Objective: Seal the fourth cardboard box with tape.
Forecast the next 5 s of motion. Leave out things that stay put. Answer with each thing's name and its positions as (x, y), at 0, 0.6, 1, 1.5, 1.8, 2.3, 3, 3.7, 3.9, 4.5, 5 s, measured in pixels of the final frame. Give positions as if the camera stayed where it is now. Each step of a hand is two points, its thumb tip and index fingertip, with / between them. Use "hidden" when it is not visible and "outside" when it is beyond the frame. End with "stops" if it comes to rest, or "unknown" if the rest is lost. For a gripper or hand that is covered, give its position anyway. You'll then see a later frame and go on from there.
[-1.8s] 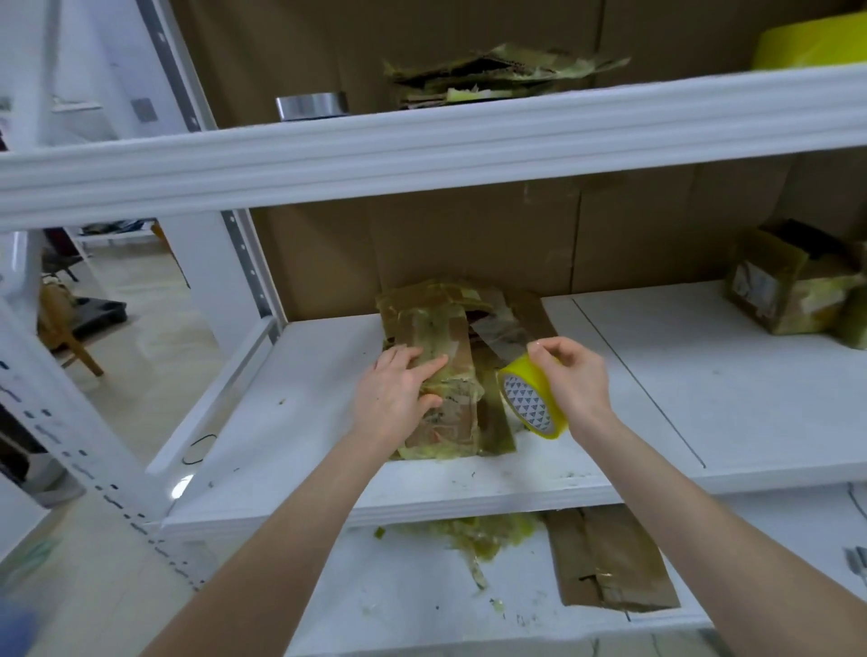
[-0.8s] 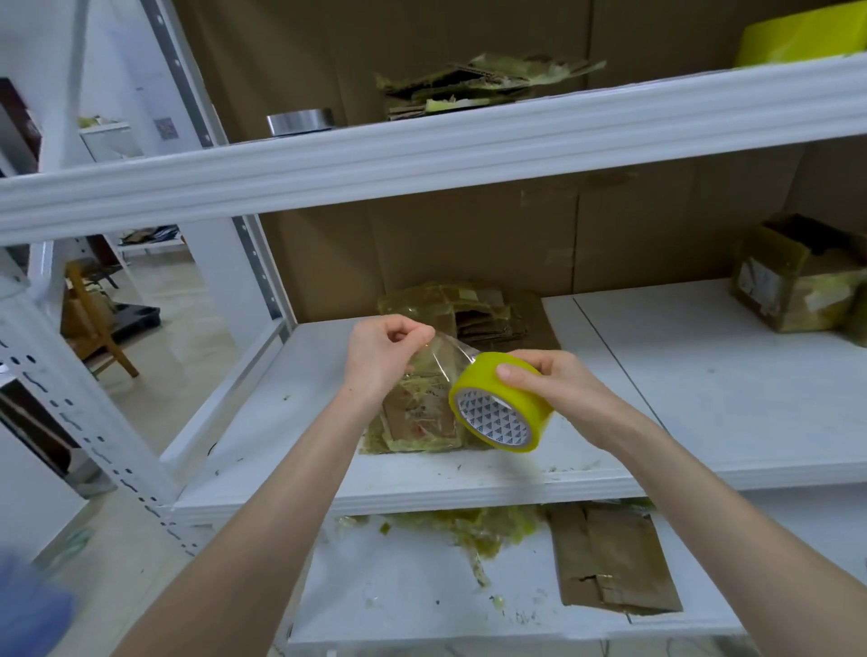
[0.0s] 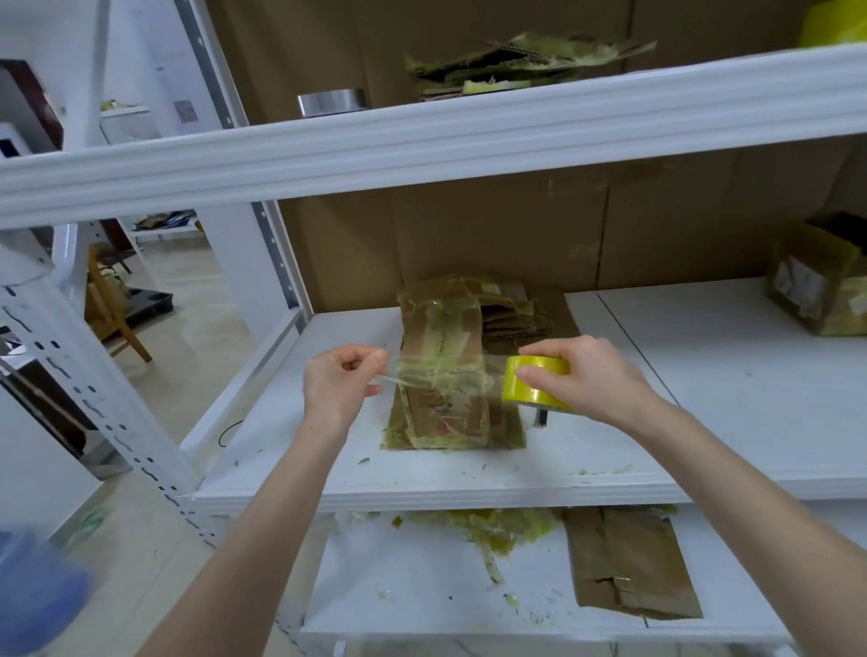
small taped cardboard box: (444, 373) (444, 373) (444, 373) (444, 373) (440, 360) (444, 354) (446, 353) (456, 349) (451, 353) (445, 355) (444, 358)
yellow tape roll: (536, 383) (525, 375) (513, 381) (495, 390) (492, 388) (513, 413) (513, 413) (513, 413) (513, 413) (512, 411) (543, 399)
slim metal utility knife: (540, 416) (540, 416) (540, 416) (540, 416) (540, 416) (540, 416) (574, 342) (528, 347) (511, 350) (487, 343) (481, 350)
left hand: (375, 351)/(381, 354) (367, 354)/(369, 357) (383, 365)/(387, 364) (372, 365)/(350, 347) (442, 397)/(458, 369) (458, 380)/(469, 364) (472, 379)/(475, 361) (471, 362)/(487, 354) (504, 341)/(506, 367) (468, 364)/(469, 365) (459, 365)/(462, 357)
right hand: (520, 362)/(517, 347) (506, 352)/(508, 342) (494, 358)/(500, 351) (480, 363)/(485, 356) (482, 363)/(488, 360) (567, 382)/(563, 387) (568, 349)/(572, 347) (514, 364)/(515, 354) (503, 362)/(503, 356) (504, 376)/(511, 366) (520, 380)/(526, 369)

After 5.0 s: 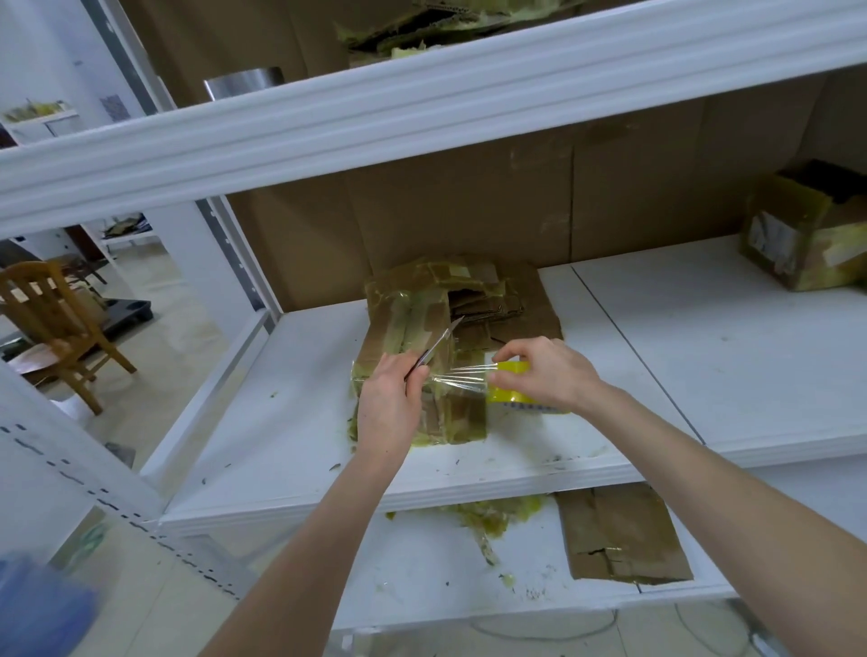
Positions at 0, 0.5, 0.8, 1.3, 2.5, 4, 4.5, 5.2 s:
small taped cardboard box: (404, 355) (415, 363) (407, 363) (407, 363) (407, 363) (378, 368) (384, 366) (390, 371)
yellow tape roll: (518, 383) (523, 407) (524, 409) (507, 402) (602, 388) (583, 390) stops
slim metal utility knife: (433, 347) (423, 326) (451, 385) hidden hidden (520, 397) stops
left hand: (418, 361)/(423, 351) (403, 343)/(409, 335) (423, 414)/(441, 357) (421, 422)/(448, 380) (542, 343)/(548, 334) (332, 374)/(345, 349) (374, 371)/(349, 329) (351, 386)/(348, 356)
right hand: (485, 370)/(492, 357) (484, 356)/(491, 372) (488, 358)/(492, 373) (485, 356)/(483, 373) (591, 330)/(591, 339) (406, 384)/(418, 348) (381, 373)/(415, 337) (426, 380)/(443, 352)

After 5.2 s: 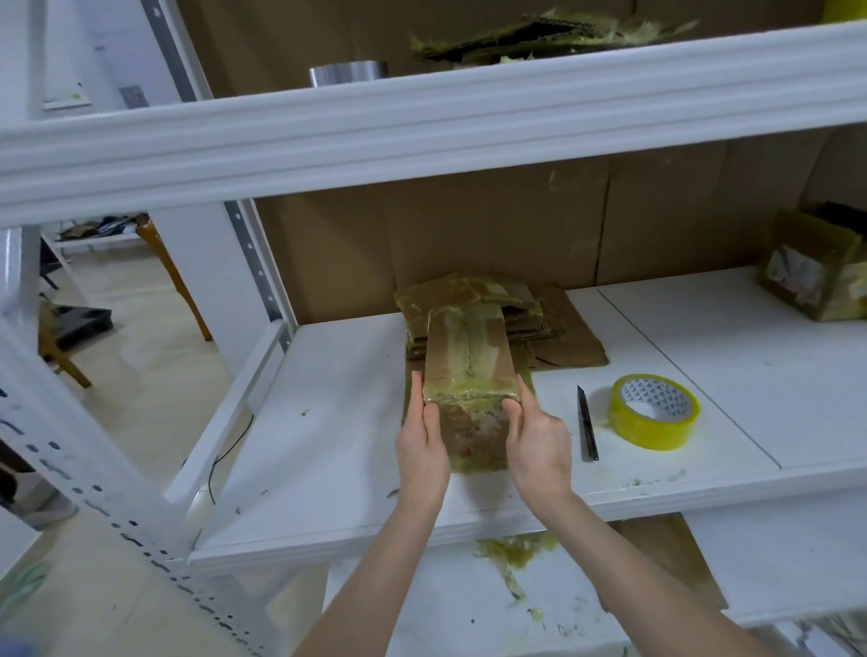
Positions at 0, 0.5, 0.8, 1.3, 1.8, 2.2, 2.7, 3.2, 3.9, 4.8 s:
small taped cardboard box: (470, 387) (469, 386) (469, 389) (470, 391) (464, 387) (451, 424) (456, 424) (499, 388) (501, 379) (497, 394)
yellow tape roll: (653, 412) (653, 412) (653, 412) (653, 412) (653, 412) (653, 412) (653, 412) (653, 412) (652, 406) (623, 374)
left hand: (424, 403)/(416, 370) (463, 355)/(424, 348) (420, 368)/(420, 354) (428, 405)/(420, 365) (446, 367)/(419, 352) (423, 416)/(422, 341) (483, 425)/(404, 399) (470, 365)/(458, 344) (507, 402)/(498, 366) (537, 329)/(549, 341)
right hand: (507, 397)/(518, 368) (472, 354)/(500, 364) (516, 357)/(509, 391) (506, 399)/(515, 362) (496, 388)/(511, 358) (521, 367)/(518, 377) (510, 378)/(503, 365) (520, 396)/(541, 350) (638, 420)/(632, 403) (623, 385)/(625, 383)

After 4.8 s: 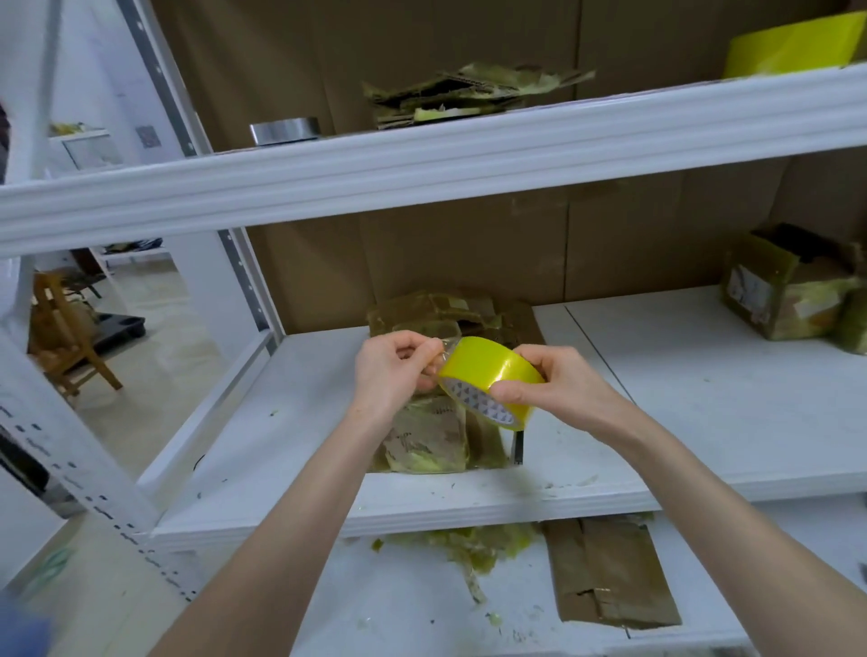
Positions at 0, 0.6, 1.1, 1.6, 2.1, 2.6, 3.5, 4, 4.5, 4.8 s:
small taped cardboard box: (427, 413) (427, 413) (427, 413) (427, 413) (427, 413) (418, 384) (434, 385) (447, 392) stops
yellow tape roll: (488, 382) (490, 403) (504, 412) (493, 393) (475, 395) (487, 413) (523, 388) (517, 378) (524, 385) (531, 400)
slim metal utility knife: (519, 444) (519, 444) (519, 444) (519, 444) (519, 444) (519, 444) (519, 444) (523, 425) (528, 442) (471, 490)
left hand: (436, 342)/(443, 352) (339, 390)/(346, 396) (336, 390)/(344, 396) (344, 390)/(350, 393) (370, 394)/(372, 394) (449, 406)/(453, 387) (440, 400)/(439, 370) (519, 456)/(520, 444) (507, 467)/(507, 456) (462, 518)/(461, 481)
right hand: (483, 391)/(497, 390) (471, 386)/(482, 383) (483, 390)/(502, 391) (476, 377)/(495, 369) (462, 382)/(484, 378) (477, 406)/(480, 393) (506, 367)/(518, 369) (503, 355)/(514, 358) (508, 366)/(520, 373) (510, 378)/(517, 372)

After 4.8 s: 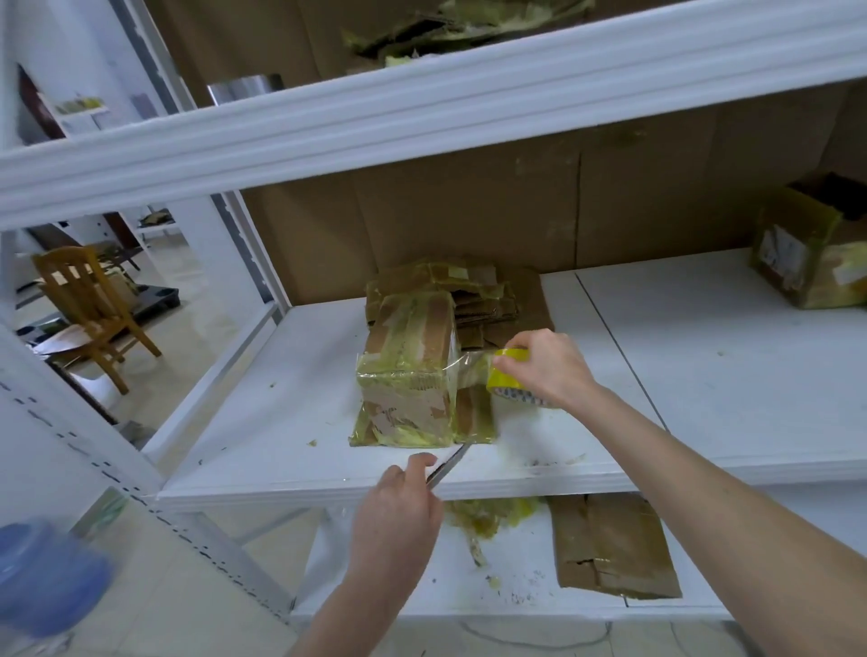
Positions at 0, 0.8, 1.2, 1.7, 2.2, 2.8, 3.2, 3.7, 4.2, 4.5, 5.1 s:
small taped cardboard box: (409, 370) (409, 370) (409, 370) (409, 370) (409, 370) (409, 370) (409, 370) (409, 370) (409, 370) (409, 370) (381, 376)
yellow tape roll: (516, 377) (514, 409) (506, 399) (509, 391) (547, 393) (609, 392) (610, 400) (591, 394) (586, 385) (594, 390) (564, 398)
slim metal utility knife: (446, 467) (458, 389) (460, 393) (462, 397) (463, 402) (527, 394) (520, 399) (512, 406) stops
left hand: (435, 495)/(436, 459) (432, 430)/(454, 376) (436, 415)/(459, 389) (434, 421)/(458, 396) (439, 422)/(451, 396) (507, 409)/(520, 384) (560, 359)/(564, 349) (561, 364)/(567, 362) (503, 347)/(499, 360) (320, 372)/(330, 352) (342, 349)/(360, 335)
right hand: (494, 353)/(505, 347) (494, 358)/(490, 366) (492, 364)/(487, 372) (500, 359)/(493, 369) (531, 343)/(524, 349) (610, 345)/(602, 341) (607, 361)/(597, 356) (584, 360)/(574, 351) (586, 378)/(580, 361) (539, 378)/(544, 364) (426, 353)/(433, 342)

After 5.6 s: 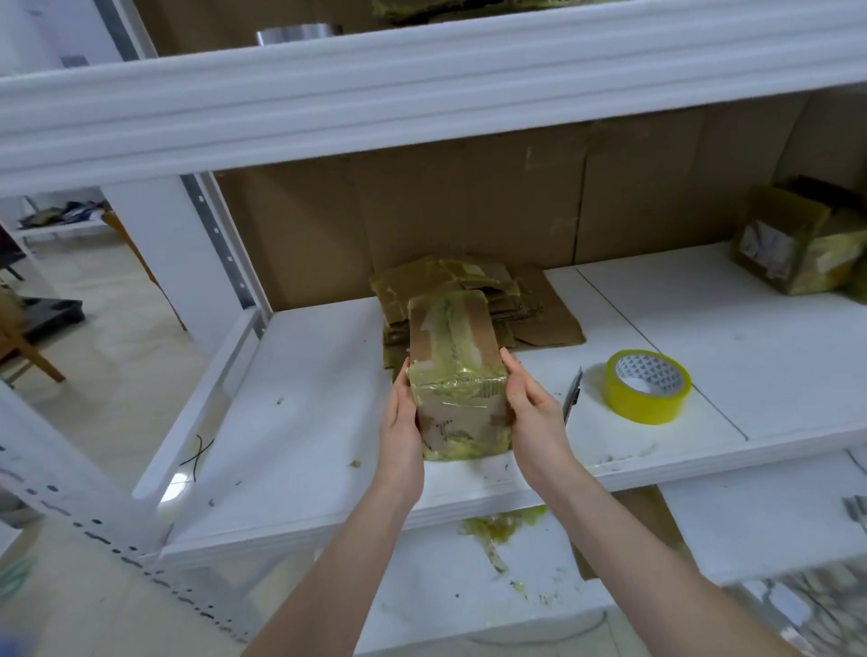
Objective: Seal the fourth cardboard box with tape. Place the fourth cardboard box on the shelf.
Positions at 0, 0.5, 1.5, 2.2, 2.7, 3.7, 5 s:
small taped cardboard box: (458, 377) (459, 377) (457, 374) (455, 374) (470, 331) (845, 208) (762, 245)
left hand: (407, 379)/(415, 356) (420, 353)/(422, 332) (429, 392)/(400, 355) (408, 360)/(434, 359) (452, 381)/(459, 329) outside/(771, 200) (801, 271)/(749, 257)
right hand: (508, 375)/(494, 349) (498, 349)/(498, 342) (485, 385)/(513, 352) (487, 357)/(484, 378) (516, 331)/(530, 367) outside (811, 284)/(804, 263)

